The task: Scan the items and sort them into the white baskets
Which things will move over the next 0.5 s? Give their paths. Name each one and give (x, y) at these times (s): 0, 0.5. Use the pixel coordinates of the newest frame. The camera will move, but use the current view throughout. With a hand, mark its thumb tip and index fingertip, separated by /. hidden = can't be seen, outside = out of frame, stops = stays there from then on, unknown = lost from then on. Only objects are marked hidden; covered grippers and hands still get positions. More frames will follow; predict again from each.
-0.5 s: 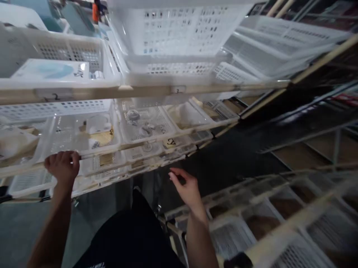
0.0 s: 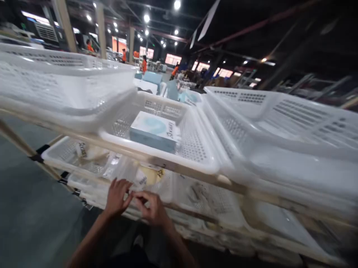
left hand: (131, 191)/(133, 185) outside
right hand: (135, 200)/(130, 198) (35, 155)/(66, 139)

